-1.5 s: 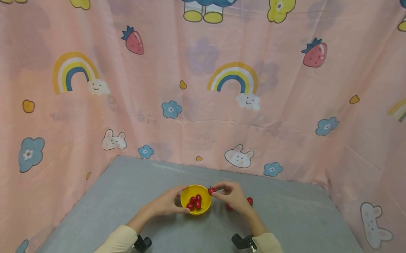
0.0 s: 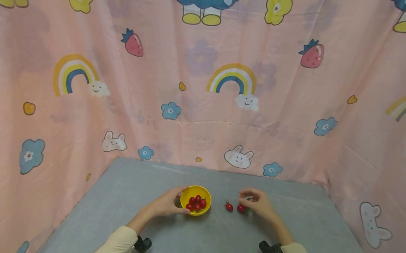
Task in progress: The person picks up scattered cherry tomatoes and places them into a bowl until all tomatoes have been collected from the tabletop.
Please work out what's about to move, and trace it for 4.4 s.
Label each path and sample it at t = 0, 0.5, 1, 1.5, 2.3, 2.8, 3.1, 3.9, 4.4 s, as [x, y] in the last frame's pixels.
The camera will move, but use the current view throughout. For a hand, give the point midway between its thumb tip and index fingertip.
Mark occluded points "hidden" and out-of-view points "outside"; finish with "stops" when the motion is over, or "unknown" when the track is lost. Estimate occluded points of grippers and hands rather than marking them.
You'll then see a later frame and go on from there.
red cherry tomato: [249, 201] [249, 201] [249, 201] [249, 201] [251, 202] [251, 203] [251, 203] [255, 201] [259, 200]
right hand: [244, 195] [254, 197] [253, 200] [252, 200] [255, 200] [260, 200] [256, 200] [258, 199] [262, 198]

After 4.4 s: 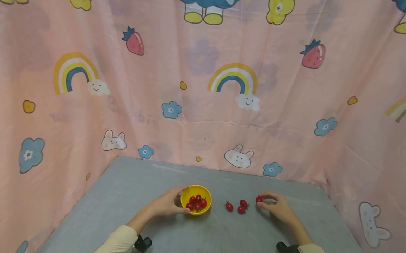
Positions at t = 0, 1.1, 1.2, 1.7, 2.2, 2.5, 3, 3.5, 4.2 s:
red cherry tomato: [259, 200] [242, 191] [240, 191] [226, 190] [215, 190] [210, 190] [205, 193] hidden hidden
right hand: [262, 198] [246, 190] [244, 190] [231, 189] [219, 189] [215, 189] [211, 191] [219, 190] [245, 193]

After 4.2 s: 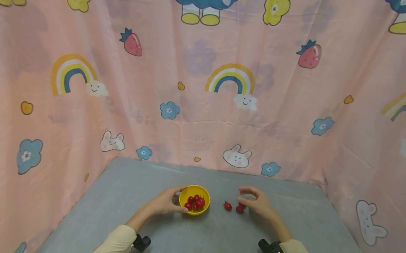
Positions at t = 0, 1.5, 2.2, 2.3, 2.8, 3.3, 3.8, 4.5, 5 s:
right hand: [243, 193] [248, 198] stops

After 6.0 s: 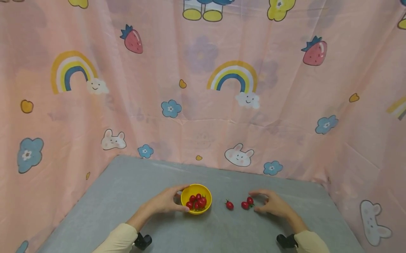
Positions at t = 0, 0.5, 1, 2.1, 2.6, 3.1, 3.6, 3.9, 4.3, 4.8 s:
red cherry tomato: [250, 201] [250, 199] [256, 199] [241, 192] [227, 190] [214, 190] [206, 188] hidden hidden hidden
right hand: [256, 200] [255, 199] [259, 198] [246, 192] [232, 191] [220, 190] [211, 188] [211, 189] [223, 189] [243, 192]

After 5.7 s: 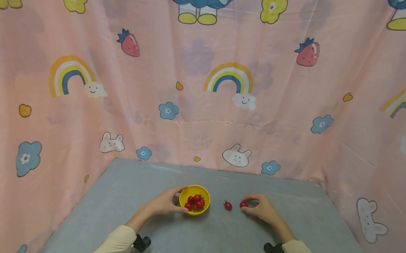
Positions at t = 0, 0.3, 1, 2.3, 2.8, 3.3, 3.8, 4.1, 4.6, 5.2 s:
red cherry tomato: [244, 204] [244, 203] [248, 201] [226, 192] [216, 190] [207, 190] [202, 194] [203, 200] stops
right hand: [246, 203] [247, 202] [251, 200] [229, 192] [220, 190] [211, 189] [207, 190] [213, 189] [229, 193] [231, 202]

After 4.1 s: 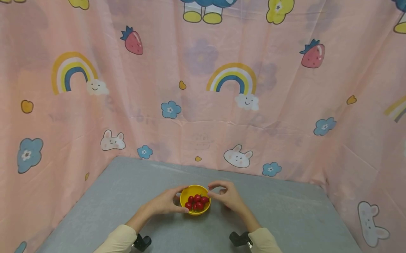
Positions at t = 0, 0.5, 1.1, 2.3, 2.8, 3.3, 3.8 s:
red cherry tomato: [229, 206] [229, 206] [229, 205] [233, 203] [237, 200] [231, 194] [219, 189]
right hand: [214, 189] [231, 194] [232, 203] [237, 202] [241, 199] [236, 194] [226, 189]

